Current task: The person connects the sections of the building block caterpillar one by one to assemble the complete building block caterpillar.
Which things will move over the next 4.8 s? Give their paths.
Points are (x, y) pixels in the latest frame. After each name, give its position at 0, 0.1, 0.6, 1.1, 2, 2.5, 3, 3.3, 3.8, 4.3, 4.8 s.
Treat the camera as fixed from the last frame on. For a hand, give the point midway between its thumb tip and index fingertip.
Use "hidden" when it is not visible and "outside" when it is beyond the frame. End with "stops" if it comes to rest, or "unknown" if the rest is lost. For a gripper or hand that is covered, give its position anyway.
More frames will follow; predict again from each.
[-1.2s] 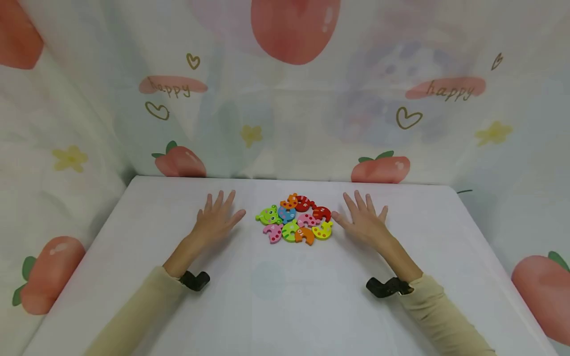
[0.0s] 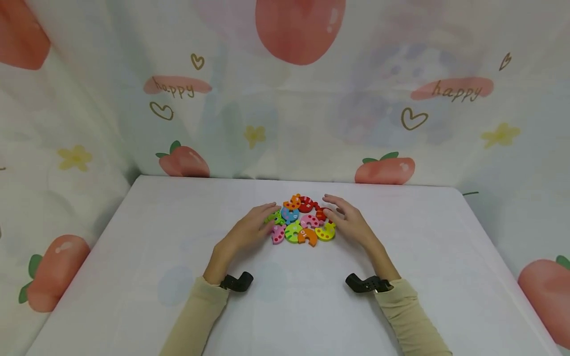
green caterpillar head block: (274, 217) (274, 217) (274, 217) (274, 217) (277, 215) (262, 212) (258, 213) (258, 214) (262, 209) (235, 210) (229, 211)
red dotted caterpillar block: (322, 214) (322, 214) (322, 214) (322, 214) (322, 215) (323, 214) (334, 211) (334, 210) (334, 211) (335, 212) (338, 213)
left hand: (288, 215) (289, 216) (286, 217) (283, 216) (284, 221) (267, 219) (261, 222) (260, 226) (269, 217) (249, 216) (240, 214)
right hand: (332, 205) (333, 205) (335, 206) (337, 205) (333, 213) (335, 217) (345, 214) stops

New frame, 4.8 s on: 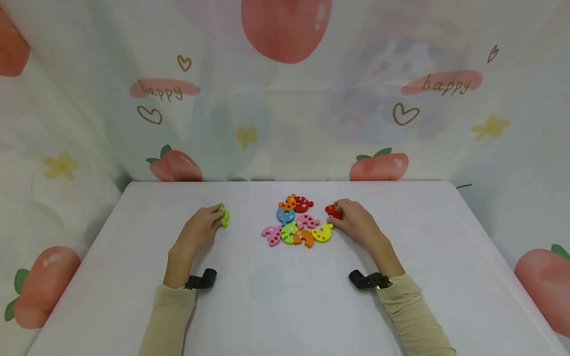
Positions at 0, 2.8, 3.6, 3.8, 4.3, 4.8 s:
red dotted caterpillar block: (334, 212) (226, 220) stops
right hand: (341, 216) (233, 221) stops

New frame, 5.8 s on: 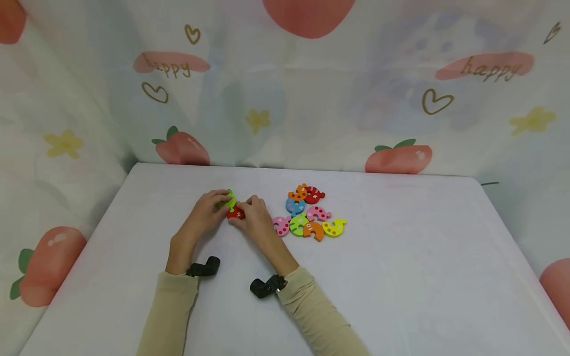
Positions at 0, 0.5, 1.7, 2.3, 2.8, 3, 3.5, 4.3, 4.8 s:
orange dotted caterpillar block: (297, 193) (297, 193) (297, 193) (297, 197) (297, 194) (302, 194) (308, 195) stops
right hand: (244, 211) (248, 213) (315, 192) (306, 198) (310, 195) (314, 196) stops

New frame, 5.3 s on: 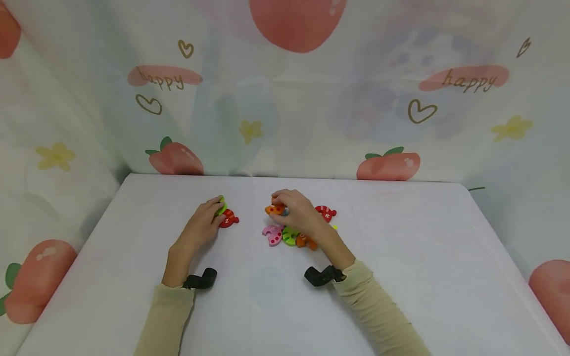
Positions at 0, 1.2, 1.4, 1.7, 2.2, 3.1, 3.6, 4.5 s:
green caterpillar head block: (221, 205) (221, 205) (221, 205) (221, 205) (220, 204) (211, 201) (211, 201) (205, 198)
red dotted caterpillar block: (228, 219) (226, 219) (226, 219) (227, 219) (226, 217) (220, 215) (220, 215) (212, 212)
orange dotted caterpillar block: (275, 210) (238, 219) (237, 220) (238, 220) (240, 218) (229, 220) (229, 219) (220, 217)
pink dotted caterpillar block: (273, 235) (273, 235) (273, 235) (273, 235) (273, 235) (273, 235) (273, 234) (269, 217)
right hand: (282, 211) (246, 222) (246, 224) (250, 220) (282, 197) (292, 202) (281, 225) (274, 217)

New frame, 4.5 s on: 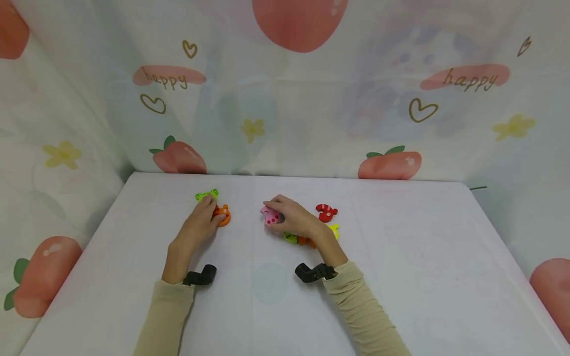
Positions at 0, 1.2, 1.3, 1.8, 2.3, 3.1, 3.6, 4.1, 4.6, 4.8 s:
pink dotted caterpillar block: (271, 216) (259, 215) (256, 217) (243, 214) (230, 209) (226, 209) (227, 208) (230, 210) stops
right hand: (276, 215) (265, 216) (264, 218) (252, 214) (238, 207) (236, 211) (238, 210) (238, 210) (245, 204) (255, 194)

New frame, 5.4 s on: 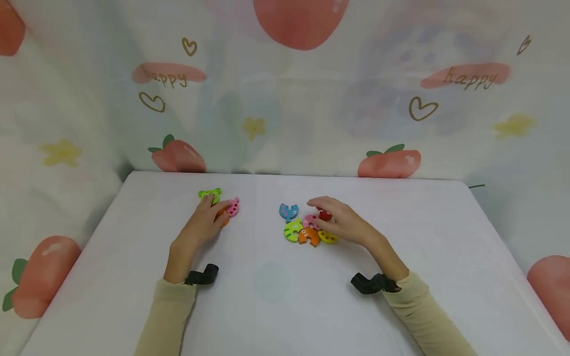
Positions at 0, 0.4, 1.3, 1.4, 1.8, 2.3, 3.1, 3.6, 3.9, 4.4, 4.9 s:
orange striped caterpillar block: (309, 235) (309, 235) (309, 235) (309, 235) (309, 235) (309, 235) (305, 243) (306, 243) (310, 247) (316, 253) (316, 259)
right hand: (321, 213) (332, 216) (334, 214) (332, 215) (312, 229) (304, 242) (303, 241) (303, 241) stops

